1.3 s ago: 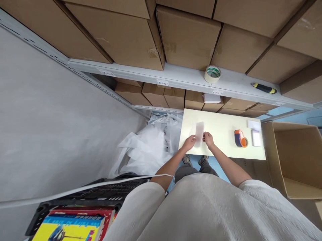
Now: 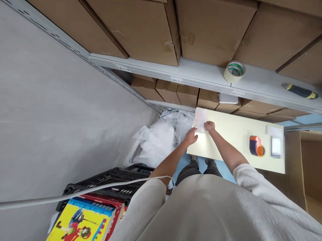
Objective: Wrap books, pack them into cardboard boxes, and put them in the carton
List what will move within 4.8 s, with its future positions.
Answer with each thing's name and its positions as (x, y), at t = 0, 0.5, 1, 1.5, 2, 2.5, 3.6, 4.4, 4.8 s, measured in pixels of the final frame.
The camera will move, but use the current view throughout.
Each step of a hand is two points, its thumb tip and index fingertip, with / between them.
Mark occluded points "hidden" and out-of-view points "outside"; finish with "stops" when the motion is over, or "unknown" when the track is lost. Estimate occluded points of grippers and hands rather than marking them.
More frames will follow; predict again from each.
left hand: (196, 135)/(198, 129) (197, 135)/(198, 128) (201, 136)/(203, 130) (213, 147)/(214, 140) (192, 186)/(190, 176) outside outside outside outside
right hand: (205, 124)/(204, 124) (207, 126)/(206, 124) (217, 135)/(215, 134) (229, 145)/(226, 144) (203, 169)/(200, 169) outside outside outside outside

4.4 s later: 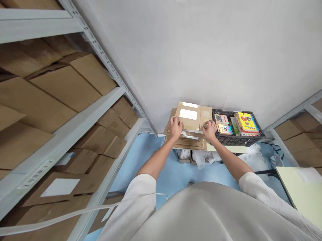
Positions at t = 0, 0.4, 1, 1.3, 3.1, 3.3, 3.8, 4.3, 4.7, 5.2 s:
small cardboard box with white labels: (194, 117) (228, 120) (306, 169) outside outside outside outside outside outside outside
left hand: (181, 122)/(180, 118) (215, 123)/(215, 118) (284, 160)/(285, 155) (302, 178)/(304, 174) (320, 182)/(320, 180) outside outside outside outside outside
right hand: (204, 127)/(205, 124) (238, 133)/(239, 131) (316, 189)/(314, 188) outside outside outside outside outside outside outside

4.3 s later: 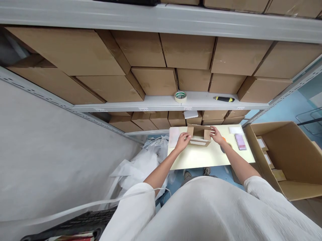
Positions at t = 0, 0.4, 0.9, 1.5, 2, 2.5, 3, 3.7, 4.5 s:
small cardboard box with white labels: (199, 135) (199, 137) (199, 137) (200, 143) stops
orange and blue tape dispenser: (225, 143) (225, 143) (225, 143) (225, 143) (225, 143) (223, 145) (218, 134) (206, 136) (202, 137)
left hand: (190, 136)/(190, 136) (190, 133)/(185, 130) (191, 132)/(189, 129) (192, 140)/(190, 137) (200, 146)/(201, 141) (199, 145)/(200, 141) (199, 145)/(200, 141) (194, 133)/(195, 132) (194, 135)/(192, 131)
right hand: (209, 134)/(209, 127) (210, 133)/(209, 132) (209, 136)/(209, 131) (210, 142)/(209, 137) (213, 140)/(213, 137) (221, 148)/(222, 146) (222, 137)/(221, 138) (211, 136)/(210, 137) (209, 144)/(207, 137)

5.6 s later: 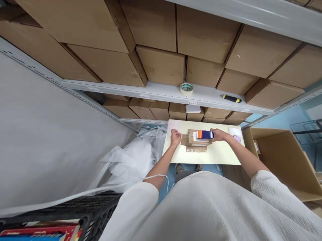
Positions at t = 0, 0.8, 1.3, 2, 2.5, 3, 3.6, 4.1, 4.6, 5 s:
orange and blue tape dispenser: (205, 135) (203, 134) (204, 135) (211, 136) (224, 138) (227, 138) (216, 137) (216, 140) (224, 138) (224, 140)
right hand: (212, 142)/(211, 136) (211, 142)/(209, 135) (210, 142)/(208, 135) (217, 142)/(213, 135) (231, 143)/(228, 139) (235, 143)/(232, 139) (222, 142)/(218, 136) (218, 146)/(218, 141) (226, 142)/(225, 141) (224, 144)/(223, 143)

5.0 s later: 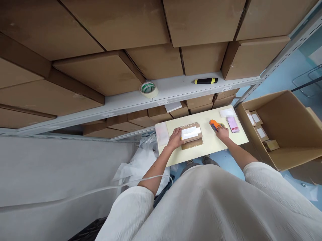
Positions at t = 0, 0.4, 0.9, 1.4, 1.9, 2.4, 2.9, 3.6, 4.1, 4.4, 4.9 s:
left hand: (184, 142)/(183, 128) (187, 133)/(177, 125) (179, 129)/(179, 127) (182, 139)/(179, 133) unknown
right hand: (217, 131)/(217, 129) (195, 129)/(201, 121) (198, 124)/(199, 120) (201, 132)/(202, 131) (201, 124)/(201, 121) (205, 125)/(204, 128) (196, 132)/(192, 132) (199, 138)/(200, 125) (200, 141)/(197, 124) stops

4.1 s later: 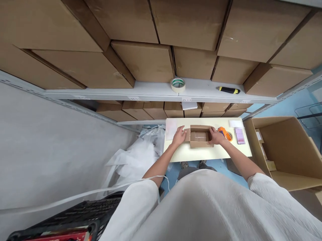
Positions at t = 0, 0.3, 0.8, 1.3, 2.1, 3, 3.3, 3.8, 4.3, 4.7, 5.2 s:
book wrapped in white foam: (171, 129) (172, 129) (172, 128) (173, 126) (203, 133) (201, 135) (201, 135) (201, 135) hidden hidden hidden
left hand: (186, 132)/(185, 126) (169, 131)/(167, 128) (170, 132)/(166, 130) (172, 129)/(170, 127) (195, 133)/(197, 132) (184, 129)/(183, 127) (188, 136)/(192, 131) (192, 142)/(192, 132) (191, 136)/(189, 127) (192, 138)/(195, 136) (193, 140)/(195, 136)
right hand: (207, 144)/(207, 127) (208, 144)/(208, 127) (207, 143)/(208, 126) (208, 144)/(207, 127) (207, 143)/(211, 125) (219, 130)/(222, 126) (215, 131)/(213, 128) (214, 133)/(214, 128) unknown

